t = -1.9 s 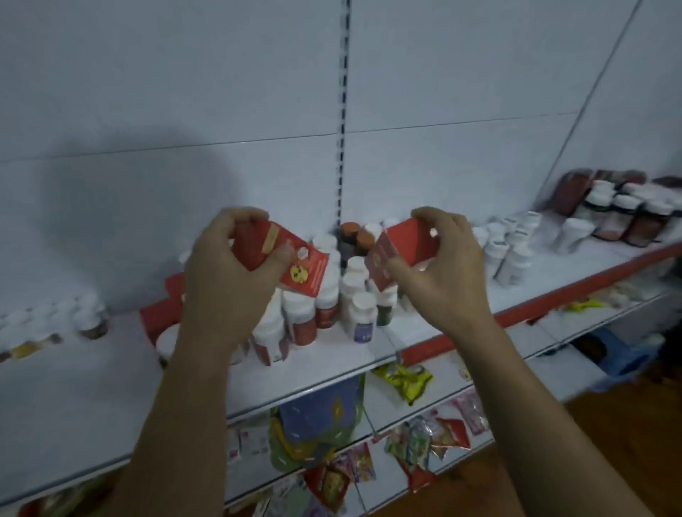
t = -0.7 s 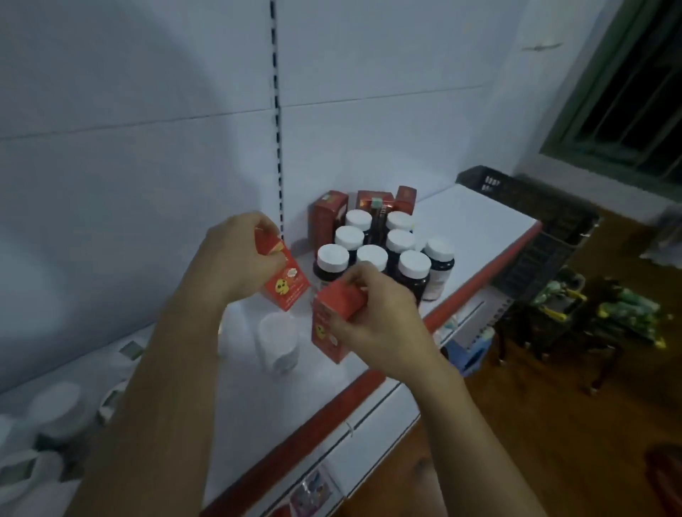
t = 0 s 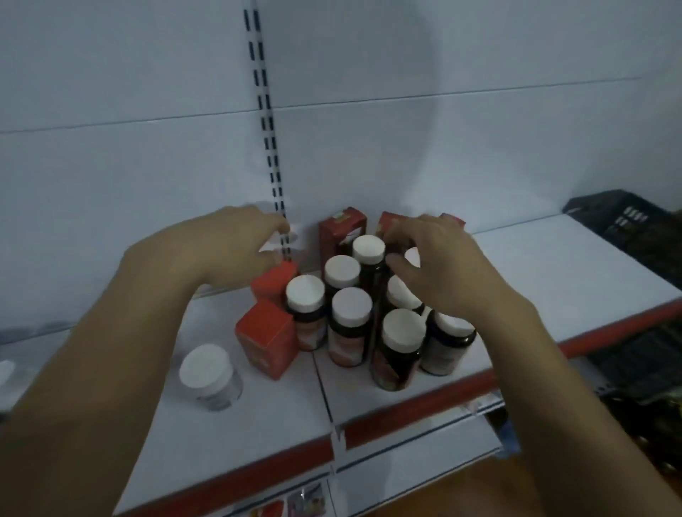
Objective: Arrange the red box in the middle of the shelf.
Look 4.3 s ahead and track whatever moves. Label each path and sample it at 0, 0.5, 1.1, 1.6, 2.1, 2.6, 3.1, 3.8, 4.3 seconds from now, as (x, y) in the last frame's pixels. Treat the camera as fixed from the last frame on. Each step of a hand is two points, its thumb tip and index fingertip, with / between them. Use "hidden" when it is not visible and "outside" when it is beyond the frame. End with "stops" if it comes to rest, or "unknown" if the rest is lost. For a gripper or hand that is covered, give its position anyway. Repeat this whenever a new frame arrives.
tiny white bottle: hidden hidden (443, 247) (479, 185) (256, 325) hidden hidden hidden outside
tiny white bottle with yellow label: hidden (462, 253) (473, 249) (491, 222) (390, 261) outside hidden hidden outside
left hand: (283, 255)/(290, 225) (456, 217)/(457, 199) (459, 253)/(440, 239) (481, 176)/(482, 179) (276, 293)/(259, 312) unknown
right hand: (391, 253)/(388, 242) (468, 264)/(469, 232) (470, 259)/(464, 249) (482, 233)/(480, 217) (386, 280)/(367, 258) outside unknown

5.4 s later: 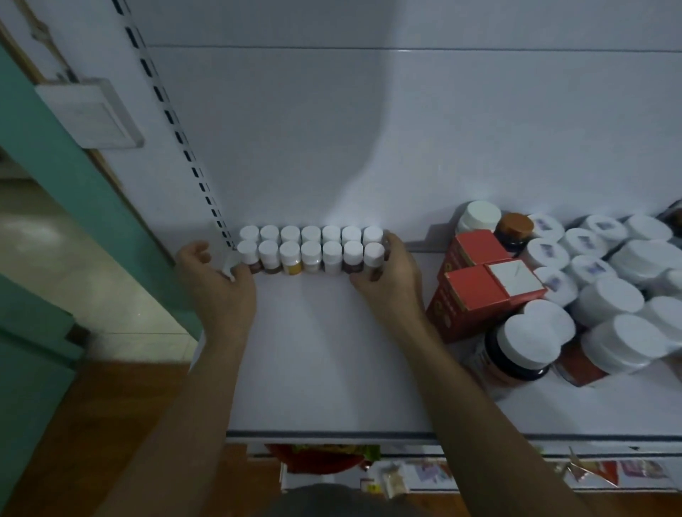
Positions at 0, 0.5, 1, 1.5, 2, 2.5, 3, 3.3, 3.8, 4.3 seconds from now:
left hand: (240, 271)/(212, 248) (299, 268)/(261, 240) (301, 267)/(248, 233) (314, 269)/(232, 220) (311, 271)/(241, 234) (310, 269)/(242, 236) (279, 264)/(232, 227) (265, 264)/(251, 243) (275, 270)/(257, 249) (288, 244)/(275, 222)
right hand: (353, 271)/(371, 240) (336, 266)/(371, 240) (315, 261)/(367, 238) (341, 270)/(378, 234) (349, 266)/(367, 243) (347, 270)/(368, 241) (420, 247)/(412, 222) (426, 262)/(421, 241) (351, 258)/(354, 240) (401, 260)/(399, 238)

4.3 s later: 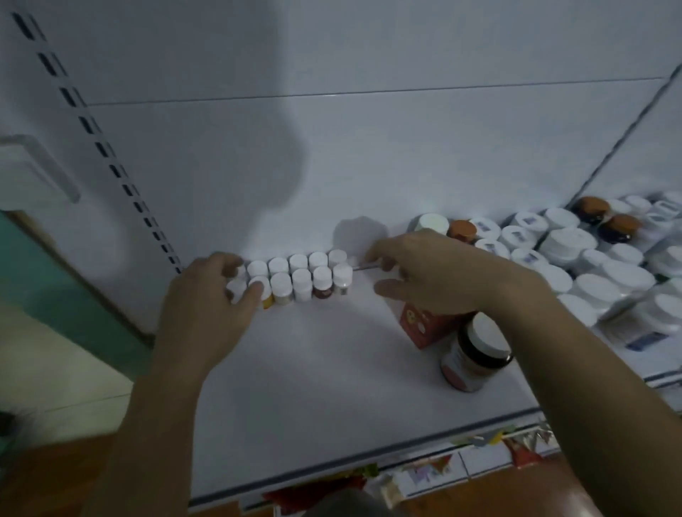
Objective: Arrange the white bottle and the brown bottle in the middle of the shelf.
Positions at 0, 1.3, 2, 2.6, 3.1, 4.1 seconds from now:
red box: (426, 323) outside outside outside outside hidden
red box: hidden (678, 223) outside outside outside hidden
left hand: (261, 282)/(243, 261) outside outside outside outside outside
right hand: (374, 280)/(368, 259) outside outside outside outside outside

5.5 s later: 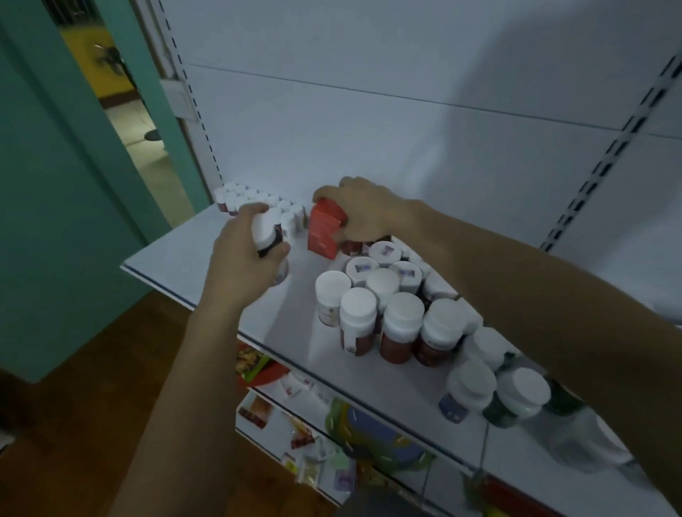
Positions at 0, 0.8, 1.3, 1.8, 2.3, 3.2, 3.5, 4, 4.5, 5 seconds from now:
red box: (326, 228) outside outside outside outside stops
brown bottle with white cap: (270, 243) outside outside hidden hidden hidden hidden hidden hidden hidden
red-labelled bottle with cream cap: (381, 223) (381, 223) (381, 223) (381, 223) (381, 223) (381, 223) (381, 223) (369, 224) (358, 225) (351, 235)
left hand: (287, 244)/(269, 208) outside outside unknown
right hand: (335, 242)/(319, 204) outside outside outside unknown

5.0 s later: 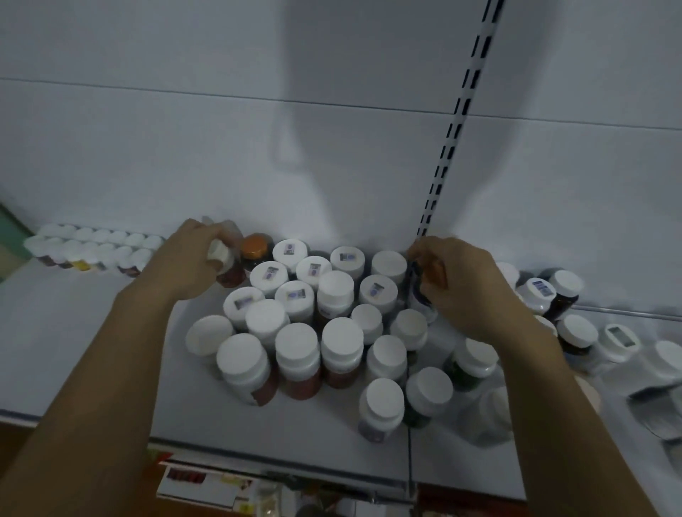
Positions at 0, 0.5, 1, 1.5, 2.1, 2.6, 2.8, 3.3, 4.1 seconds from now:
red-labelled bottle with cream cap: (225, 262) (191, 297) (156, 257) (549, 247) outside outside outside outside outside
white bottle with red label: (299, 360) (299, 360) (320, 301) outside outside outside stops
left hand: (215, 266)/(234, 246) (200, 288)/(195, 273) (143, 234)/(133, 200) (556, 234)/(565, 199) outside outside outside outside (635, 315)/(635, 299)
right hand: (431, 279)/(407, 258) (305, 304)/(303, 274) (318, 269)/(324, 239) outside outside outside outside outside outside

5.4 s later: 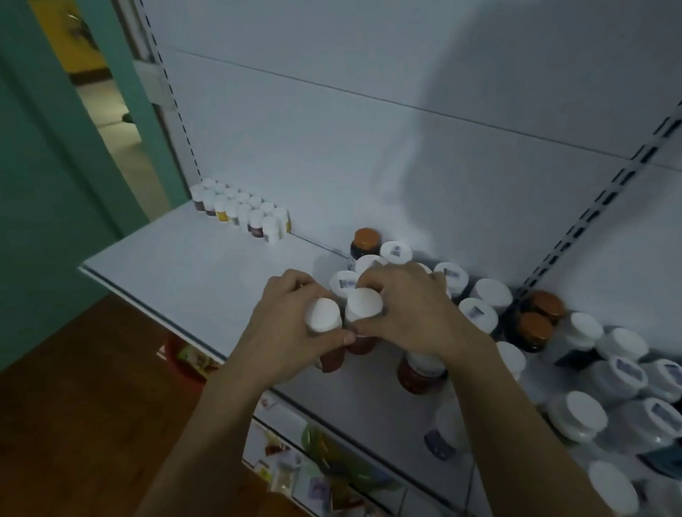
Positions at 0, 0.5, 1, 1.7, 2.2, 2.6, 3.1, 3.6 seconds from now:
white bottle with red label: (326, 332) (465, 245) outside outside outside outside outside hidden
white bottle with red label: (363, 317) (653, 275) outside outside outside outside outside hidden
white bottle with orange stripe and cap sticker: outside outside outside outside outside outside outside (480, 272)
white bottle with orange stripe and cap sticker: outside outside outside outside outside outside outside (311, 252)
left hand: (356, 340)/(338, 307) (540, 248)/(475, 227) outside outside outside outside outside (307, 227)/(321, 218)
right hand: (352, 325)/(362, 300) (649, 262)/outside outside outside outside outside outside (511, 267)/(498, 244)

